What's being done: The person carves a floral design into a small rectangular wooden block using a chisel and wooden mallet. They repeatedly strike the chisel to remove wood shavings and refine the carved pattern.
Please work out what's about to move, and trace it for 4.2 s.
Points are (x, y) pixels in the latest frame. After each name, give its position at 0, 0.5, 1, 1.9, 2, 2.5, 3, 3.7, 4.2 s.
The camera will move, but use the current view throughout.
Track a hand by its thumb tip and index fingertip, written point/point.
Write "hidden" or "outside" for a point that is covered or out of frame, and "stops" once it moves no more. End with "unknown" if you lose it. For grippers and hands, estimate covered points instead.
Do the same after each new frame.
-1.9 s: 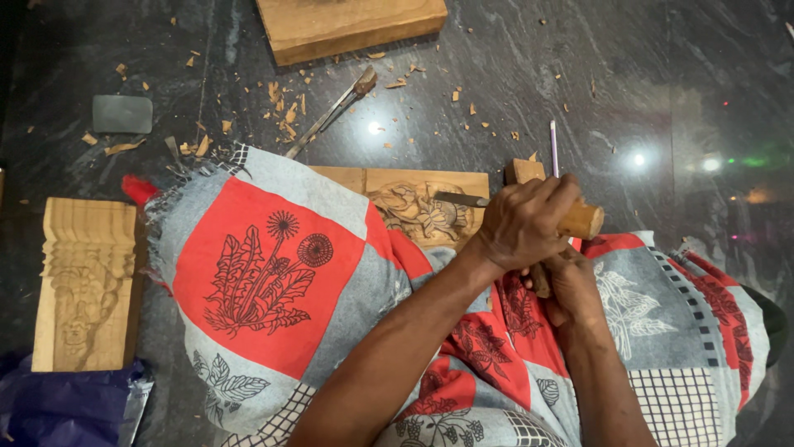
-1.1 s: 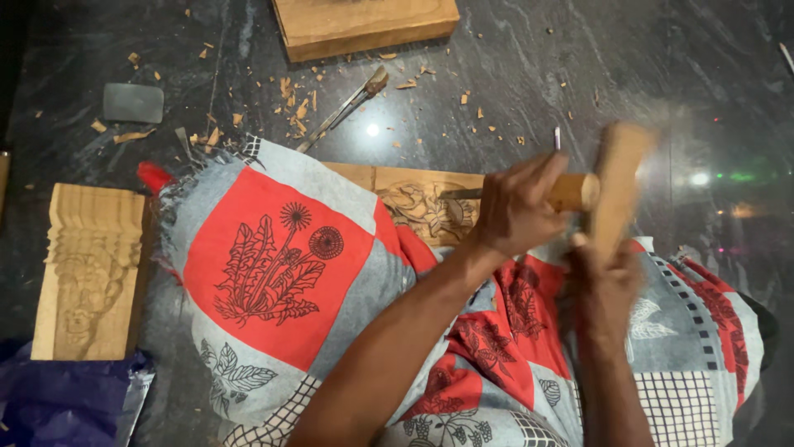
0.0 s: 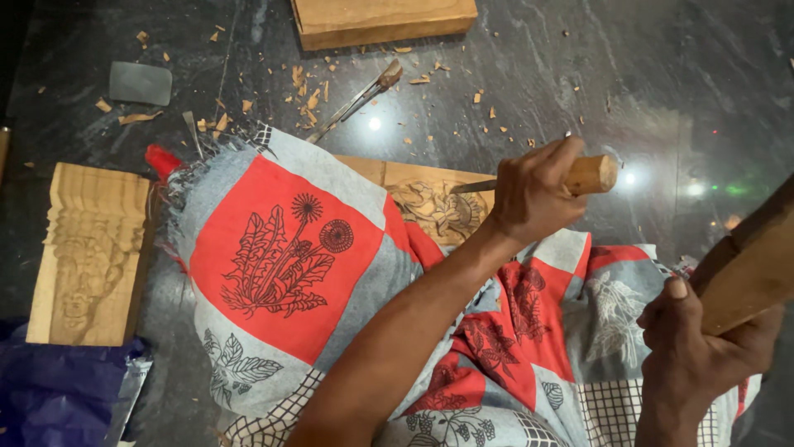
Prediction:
wooden-handled chisel: (535, 181) (533, 177) (536, 178) (535, 164) (535, 167) (535, 177) stops
wooden block mallet: (748, 273) (771, 289) (774, 299) (669, 157) (721, 163) (761, 247) (743, 199) (727, 201) (753, 233)
left hand: (574, 179)/(572, 158) (579, 177)/(569, 153) (583, 178)/(572, 156) (582, 163)/(573, 134) (582, 166)/(579, 132) (579, 177)/(573, 154) (584, 165)/(580, 137) (571, 178)/(568, 155) (575, 169)/(572, 142)
right hand: (679, 278)/(719, 280) (731, 273)/(699, 295) (729, 289)/(696, 308) (638, 229)/(687, 195) (643, 226)/(689, 204) (698, 254)/(702, 265) (667, 249)/(709, 242) (646, 252)/(690, 247) (679, 264)/(718, 262)

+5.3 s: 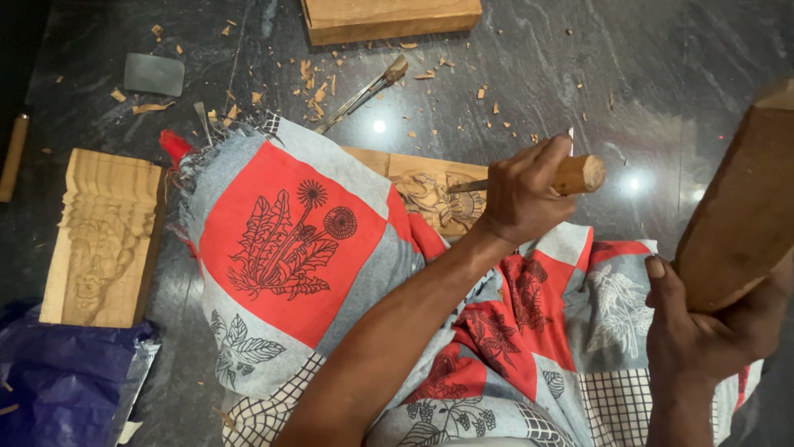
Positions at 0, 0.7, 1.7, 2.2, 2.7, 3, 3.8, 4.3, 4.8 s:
wooden-handled chisel: (527, 181) (515, 198) (455, 41) (426, 64) (406, 54) (407, 55) (419, 75) (437, 64) (430, 78)
wooden block mallet: (742, 211) (680, 230) (542, 230) (523, 223) (521, 219) (521, 222) (513, 213) (507, 199) (508, 193)
left hand: (567, 180)/(568, 143) (561, 195)/(553, 169) (498, 11)/(475, 30) outside/(443, 7) outside/(413, 15) outside/(413, 6) outside/(428, 18) outside/(445, 18) (458, 8)/(444, 39)
right hand: (660, 269)/(727, 261) (601, 276)/(692, 260) (545, 253)/(538, 256) (526, 240)/(517, 240) (523, 240)/(513, 238) (522, 242)/(513, 241) (508, 233)/(503, 235) (494, 225)/(498, 228) (491, 217)/(496, 225)

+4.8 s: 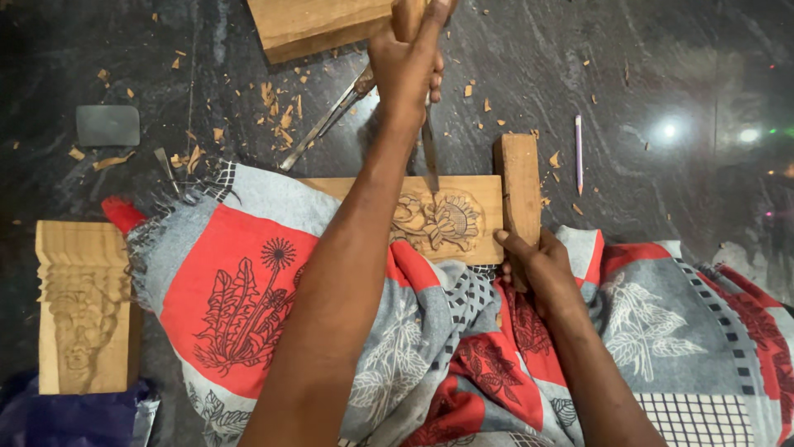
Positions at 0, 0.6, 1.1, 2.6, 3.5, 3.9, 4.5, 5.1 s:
wooden-handled chisel: (419, 87) (422, 90) (419, 94) (405, 97) (412, 104) stops
left hand: (443, 2)/(432, 38) (444, 9)/(433, 47) (440, 10)/(430, 42) (415, 26)/(402, 32) (428, 35)/(426, 46) (426, 36)/(430, 50) (443, 41)/(438, 47) (423, 41)/(417, 53)
right hand: (502, 234)/(510, 240) (502, 230)/(508, 236) (502, 232)/(508, 237) (500, 231)/(505, 238) (502, 233)/(509, 239) (503, 233)/(508, 239) (508, 227)/(518, 230) (531, 76)/(535, 10)

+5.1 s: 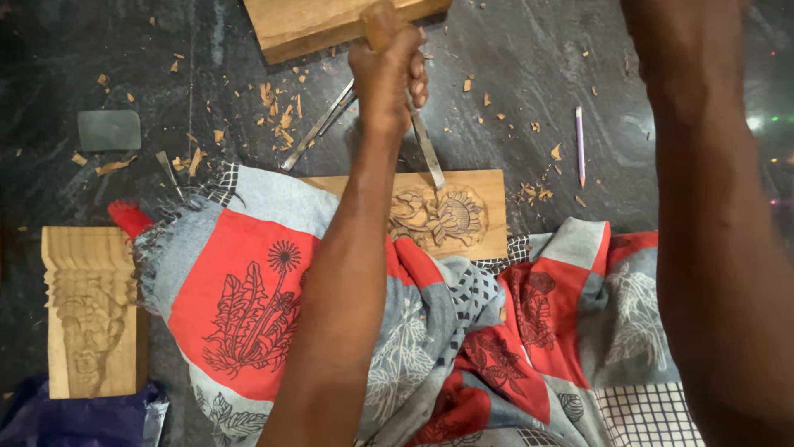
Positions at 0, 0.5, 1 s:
wooden-handled chisel: (407, 97) (411, 97) (430, 95)
left hand: (418, 30)/(411, 41) (427, 36)/(424, 43) (454, 40)/(448, 50)
right hand: (528, 64)/outside (525, 57)/outside (513, 54)/outside

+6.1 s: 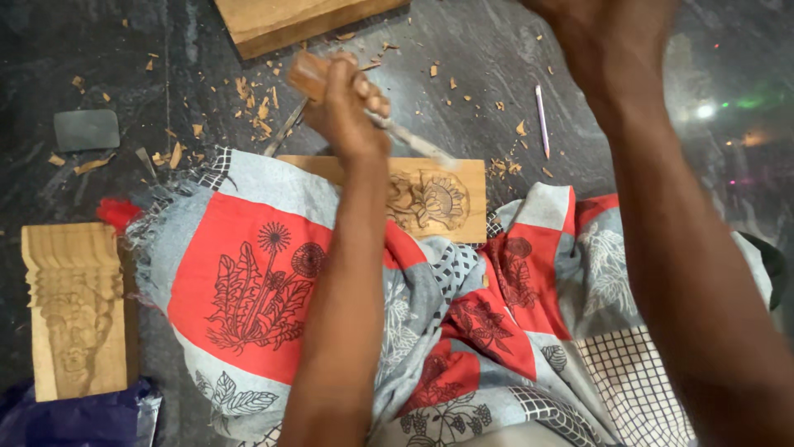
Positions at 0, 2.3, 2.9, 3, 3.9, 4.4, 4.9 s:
wooden-handled chisel: (370, 114) (397, 130) (395, 120) (399, 123) (350, 101) (301, 98) (320, 110)
wooden block mallet: hidden hidden (511, 174) (508, 173) (498, 169) (494, 167) (492, 166)
left hand: (351, 61)/(353, 61) (375, 66)/(370, 69) (399, 62)/(394, 64) (410, 63)/(404, 65) (336, 28)/(333, 26) (257, 33)/(286, 27) (275, 37)/(294, 29)

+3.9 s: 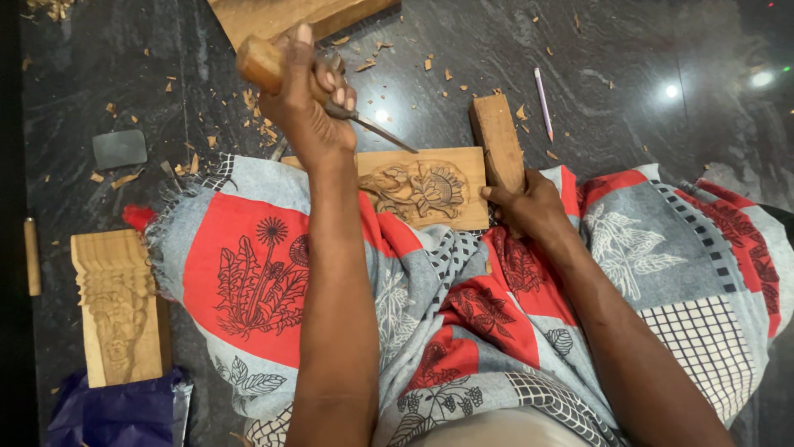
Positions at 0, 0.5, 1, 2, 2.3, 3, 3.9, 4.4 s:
wooden-handled chisel: (326, 102) (284, 105) (302, 114) (312, 114) (312, 115) (314, 118) (311, 127) (311, 118)
left hand: (302, 39)/(303, 37) (237, 53)/(265, 45) (251, 54)/(272, 45) (245, 55)/(288, 50) (244, 55)/(289, 49) (235, 64)/(283, 57) (237, 75)/(266, 89) (223, 90)/(262, 94)

